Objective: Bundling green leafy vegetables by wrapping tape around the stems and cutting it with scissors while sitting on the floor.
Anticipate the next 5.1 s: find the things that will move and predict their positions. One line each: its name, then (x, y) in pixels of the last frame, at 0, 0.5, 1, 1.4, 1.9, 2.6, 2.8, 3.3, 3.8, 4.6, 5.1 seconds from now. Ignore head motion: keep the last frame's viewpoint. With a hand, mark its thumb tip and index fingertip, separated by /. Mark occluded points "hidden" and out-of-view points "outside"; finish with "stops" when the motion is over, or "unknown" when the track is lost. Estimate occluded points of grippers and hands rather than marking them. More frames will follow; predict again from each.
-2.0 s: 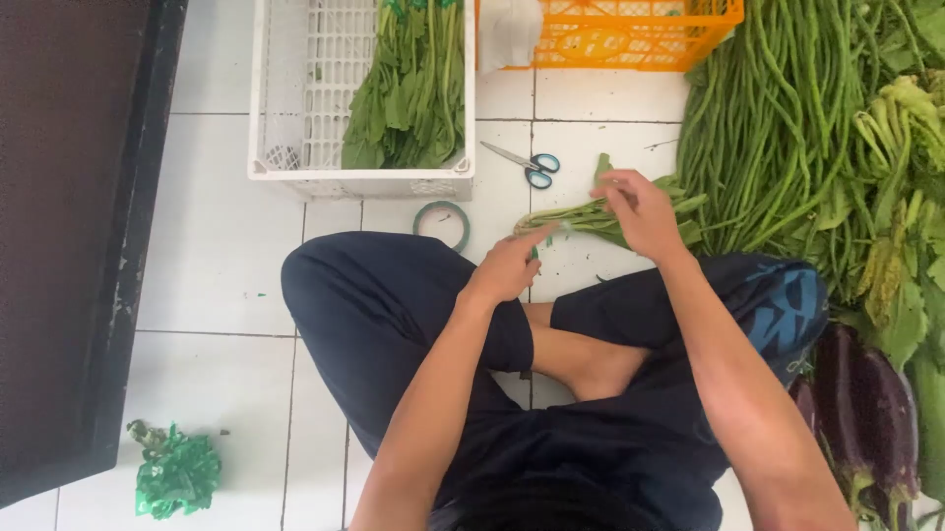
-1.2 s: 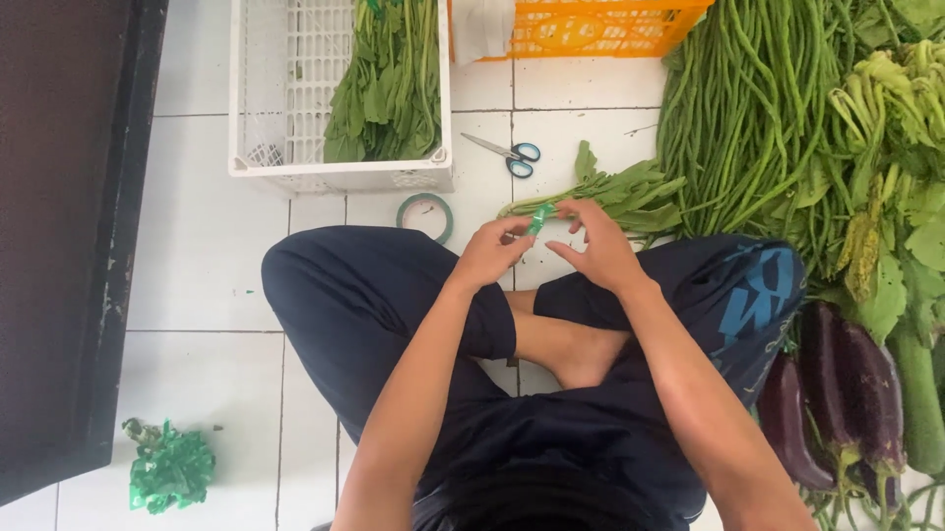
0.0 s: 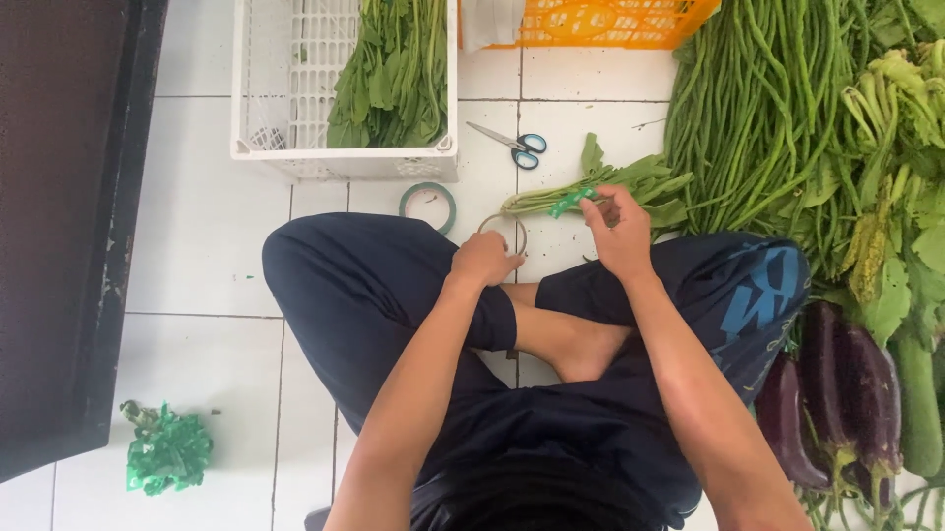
strip of green tape: (570, 201) (575, 200) (568, 194) (556, 195) (556, 189) (551, 175) (551, 188) (540, 188) (534, 192) stops
thin, nearly empty tape roll: (502, 236) (498, 257) stops
left hand: (514, 257)/(502, 250) (502, 220)/(513, 185) (510, 211)/(521, 188) (512, 218)/(524, 203) (506, 216)/(522, 200) (509, 212)/(520, 190) stops
right hand: (585, 200)/(590, 194) (584, 203)/(594, 190) (569, 196)/(586, 184) (558, 199)/(572, 182) (561, 196)/(580, 177) (553, 186)/(556, 170) (551, 187)/(555, 171) (549, 193)/(550, 175) (541, 198)/(544, 182) stops

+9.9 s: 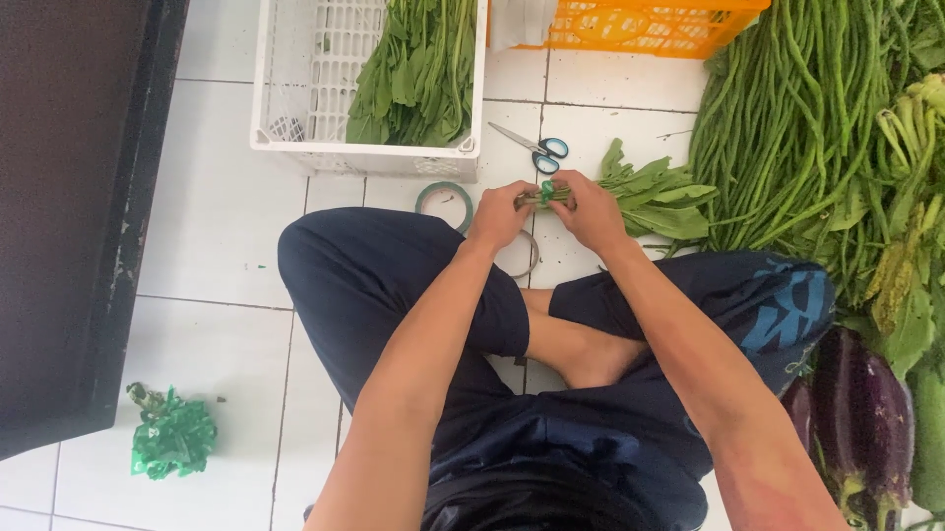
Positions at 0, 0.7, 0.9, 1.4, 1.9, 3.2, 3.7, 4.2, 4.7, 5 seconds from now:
bunch of leafy greens: (629, 196) (629, 196) (628, 195) (630, 194) (630, 197) (633, 196) (646, 197) (648, 200) (652, 205) (654, 208)
strip of green tape: (546, 192) (546, 188) (547, 186) (551, 181) (551, 186) (554, 191) (567, 188) (569, 192) (575, 196) (575, 199)
left hand: (529, 206)/(535, 188) (527, 208)/(534, 188) (527, 208)/(534, 189) (528, 208)/(535, 191) (530, 209)/(536, 193) (541, 212)/(534, 191) (552, 208)/(549, 182) (554, 210)/(555, 186) (562, 216)/(565, 196) (563, 221)/(567, 200)
right hand: (555, 203)/(554, 179) (555, 202)/(557, 172) (553, 203)/(556, 172) (552, 200)/(565, 170) (558, 183)/(563, 168) (560, 187)/(565, 176) (572, 185)/(581, 174) (573, 192)/(583, 180) (579, 194)/(584, 184) (578, 199)/(583, 186)

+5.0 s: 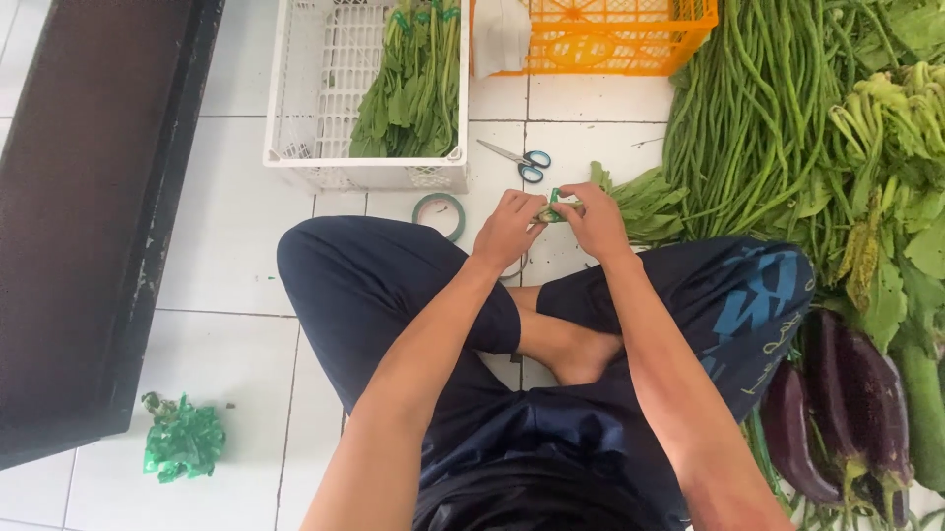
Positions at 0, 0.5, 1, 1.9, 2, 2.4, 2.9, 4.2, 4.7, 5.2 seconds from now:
right hand: (556, 202)/(560, 192) (551, 206)/(561, 207) (547, 194)/(548, 210) (552, 195)/(541, 202) (551, 196)/(541, 202) (555, 191)/(545, 190) (555, 190)/(547, 189) (548, 203)/(541, 197) (542, 207)/(537, 200) (553, 197)/(545, 199)

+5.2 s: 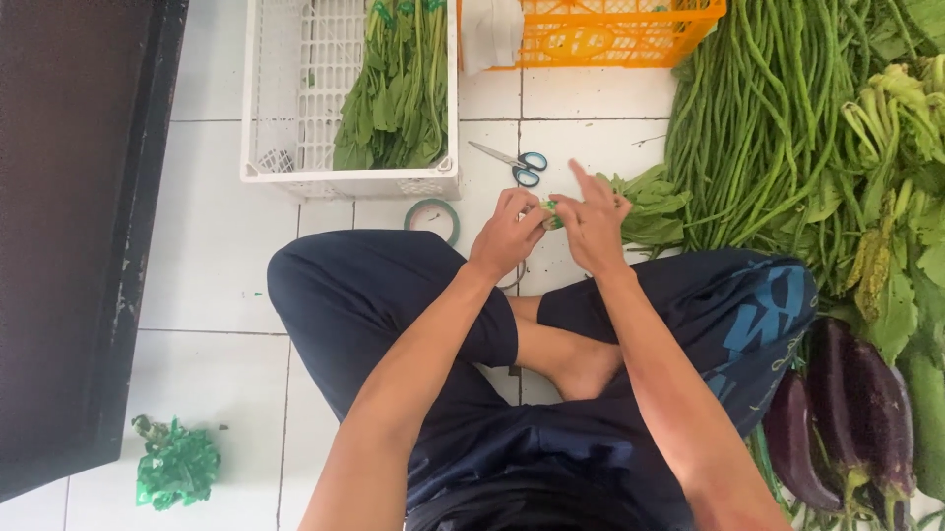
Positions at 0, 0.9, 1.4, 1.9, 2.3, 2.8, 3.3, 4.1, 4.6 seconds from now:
left hand: (547, 221)/(542, 220) (546, 218)/(544, 219) (547, 219)/(543, 220) (538, 226)/(533, 202) (532, 230)/(532, 206) (534, 240)/(538, 212) (533, 232)/(530, 211) (531, 232)/(531, 205) (525, 222)/(541, 199)
right hand: (557, 202)/(547, 201) (557, 201)/(552, 192) (563, 198)/(560, 181) (575, 192)/(571, 178) (570, 223)/(540, 207) (572, 225)/(535, 210) (575, 222)/(536, 206) (576, 225)/(536, 207) (583, 219)/(549, 199)

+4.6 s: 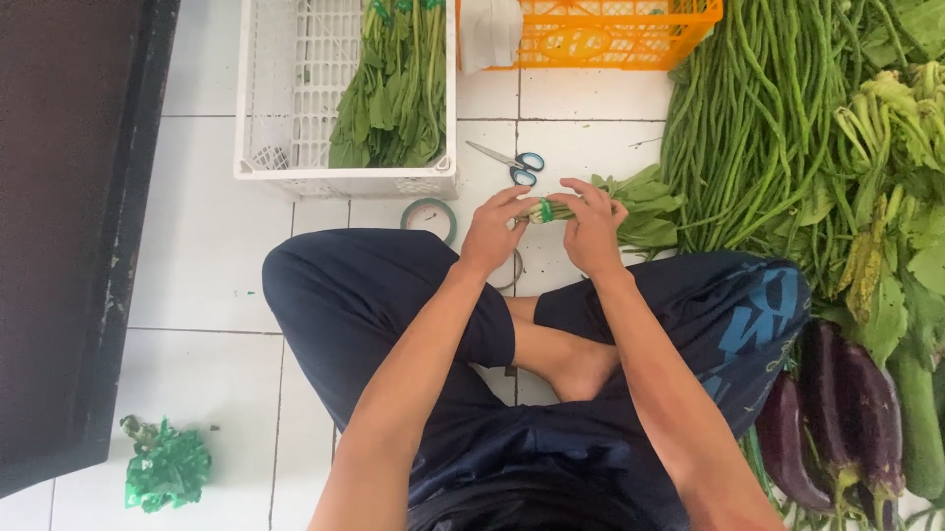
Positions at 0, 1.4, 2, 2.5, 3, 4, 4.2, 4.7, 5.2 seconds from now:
strip of green tape: (546, 211) (540, 216) (536, 202) (537, 201) (538, 204) (539, 202) (536, 199) stops
left hand: (524, 219)/(540, 197) (524, 234)/(527, 206) (532, 212)/(516, 201) stops

